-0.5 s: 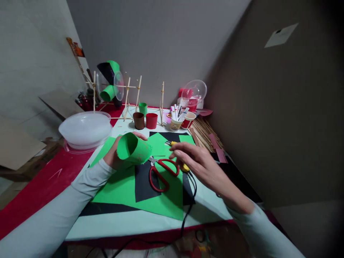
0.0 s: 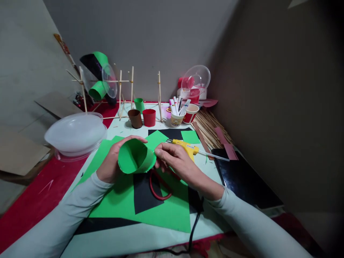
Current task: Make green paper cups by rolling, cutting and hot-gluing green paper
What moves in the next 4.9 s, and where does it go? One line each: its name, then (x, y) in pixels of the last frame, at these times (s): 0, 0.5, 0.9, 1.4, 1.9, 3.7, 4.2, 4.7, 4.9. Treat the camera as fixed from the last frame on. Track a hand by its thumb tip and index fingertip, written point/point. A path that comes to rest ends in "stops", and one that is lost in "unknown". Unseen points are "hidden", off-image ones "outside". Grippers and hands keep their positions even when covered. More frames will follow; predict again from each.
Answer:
green paper cup with red writing: (137, 156) (139, 147) (152, 146) (155, 152) (156, 156) hidden (125, 158) (124, 169) (125, 169)
red-handled scissors: (160, 181) (160, 181) (160, 181) (160, 181) hidden (172, 155) (172, 168) (170, 173) (169, 173)
small green paper base piece: (152, 152) (154, 143) (136, 141) (141, 144) (144, 147) hidden (137, 136) (136, 141) (136, 141)
left hand: (142, 148)/(143, 142) (140, 145)/(142, 145) (140, 142)/(135, 150) (144, 146)/(138, 152) (146, 148)/(140, 153) unknown
right hand: (154, 150)/(158, 161) (165, 143)/(162, 152) (172, 157)/(162, 152) (157, 163)/(157, 171) (158, 166)/(157, 176) (167, 148)/(164, 146) (159, 174)/(160, 163) (155, 183)/(159, 169) (156, 181)/(158, 168)

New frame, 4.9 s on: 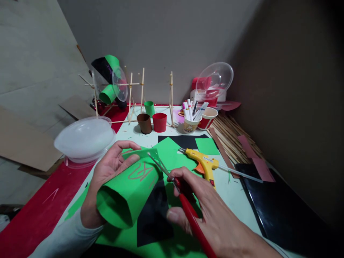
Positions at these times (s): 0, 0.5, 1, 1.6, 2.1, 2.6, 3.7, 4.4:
green paper cup with red writing: (128, 192) (135, 195) (131, 194) (125, 199) (122, 196) hidden (130, 174) (134, 162)
red-handled scissors: (184, 199) (185, 200) (187, 200) (186, 204) (183, 203) (190, 191) (189, 200) (191, 189)
small green paper base piece: (143, 155) (148, 158) (148, 160) (147, 162) (147, 163) hidden (150, 147) (157, 139)
left hand: (141, 158)/(135, 150) (148, 161)/(142, 152) (149, 156)/(144, 149) (146, 158)/(142, 149) (142, 151)/(142, 148) unknown
right hand: (166, 208)/(169, 189) (167, 202)/(175, 193) (168, 195)/(175, 196) (174, 198)/(179, 206) (175, 198)/(178, 207) (174, 187)/(183, 193) (175, 192)/(188, 204) (172, 191)/(182, 192)

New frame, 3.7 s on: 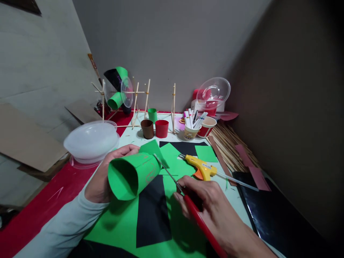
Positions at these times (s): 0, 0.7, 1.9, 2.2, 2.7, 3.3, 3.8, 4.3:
green paper cup with red writing: (134, 174) (140, 163) (131, 150) (134, 152) (145, 165) (151, 176) (148, 176) (145, 176)
red-handled scissors: (188, 201) (189, 191) (190, 189) (190, 191) (188, 191) (189, 192) (191, 192) (189, 196)
small green paper base piece: (153, 150) (161, 143) (150, 138) (152, 138) (163, 144) (171, 152) (171, 153) (166, 153)
left hand: (140, 151)/(141, 152) (134, 161)/(146, 136) (122, 141)/(133, 133) (126, 143)/(137, 136) (137, 159)/(146, 145) (144, 170)/(150, 152) (138, 169)/(144, 149) (133, 163)/(148, 143)
right hand: (175, 194)/(186, 205) (172, 192)/(181, 194) (173, 189)/(177, 197) (172, 193)/(181, 200) (170, 191)/(179, 196) (169, 188)/(176, 190) (172, 188)/(186, 196) (174, 192)/(184, 199)

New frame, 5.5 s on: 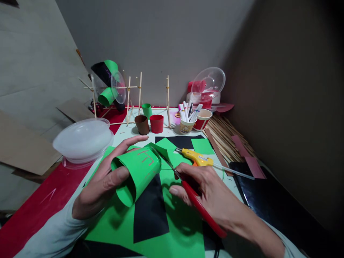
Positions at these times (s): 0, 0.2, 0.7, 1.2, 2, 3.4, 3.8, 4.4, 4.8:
green paper cup with red writing: (136, 173) (135, 173) (134, 174) (142, 179) (148, 187) (121, 142) (147, 168) (146, 174) (146, 174)
red-handled scissors: (187, 186) (187, 186) (188, 190) (186, 186) (186, 188) (191, 186) (194, 183) (201, 193) (205, 214)
small green paper base piece: (160, 150) (157, 152) (163, 150) (165, 154) (170, 162) (169, 178) (169, 178) (194, 216) (215, 248)
left hand: (124, 164)/(144, 137) (126, 161)/(142, 136) (131, 163)/(143, 137) (132, 174)/(144, 147) (138, 176)/(154, 158) (112, 134)/(127, 134) (152, 158)/(150, 160) (152, 168)/(152, 156) (166, 183)/(165, 189)
right hand: (166, 189)/(183, 191) (168, 188)/(184, 192) (174, 185)/(192, 197) (162, 190)/(182, 189) (161, 192)/(183, 191) (189, 175)/(170, 197) (191, 163)/(172, 188) (205, 172)/(174, 202) (206, 203)/(183, 235)

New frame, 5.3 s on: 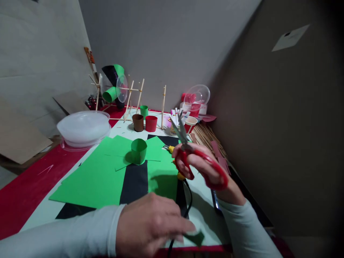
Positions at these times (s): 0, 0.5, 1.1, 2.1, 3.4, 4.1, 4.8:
green paper cup with red writing: (139, 151) (139, 151) (139, 151) (139, 151) (148, 157) (150, 163) (151, 164)
red-handled scissors: (191, 153) (173, 155) (169, 154) (178, 144) (173, 152) (173, 153) (176, 156)
left hand: (188, 246)/(199, 237) (143, 146)/(147, 145) (148, 143)/(150, 144) (167, 196)/(161, 204) (135, 146)/(138, 145) (134, 158)/(143, 153) (151, 169)/(154, 144)
right hand: (184, 153)/(175, 158) (174, 157)/(172, 146) (171, 156)/(169, 143) (176, 150)/(177, 138) (160, 155)/(165, 146) (157, 156)/(166, 144) (159, 158)/(169, 145)

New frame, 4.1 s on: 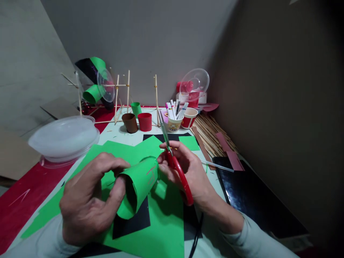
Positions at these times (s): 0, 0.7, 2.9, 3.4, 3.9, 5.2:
green paper cup with red writing: (137, 185) (137, 189) (116, 181) (111, 186) (108, 175) (112, 184)
red-handled scissors: (172, 159) (176, 163) (163, 181) (164, 182) (169, 175) (163, 185)
left hand: (120, 174)/(129, 167) (141, 192)/(145, 150) (134, 167)/(131, 148) (130, 167)/(126, 151) (127, 160)/(124, 149) (136, 164)/(134, 155)
right hand: (150, 168)/(162, 148) (153, 169)/(165, 149) (151, 184)/(155, 177) (150, 189)/(152, 166) (150, 182)/(151, 175) (150, 187)/(154, 185)

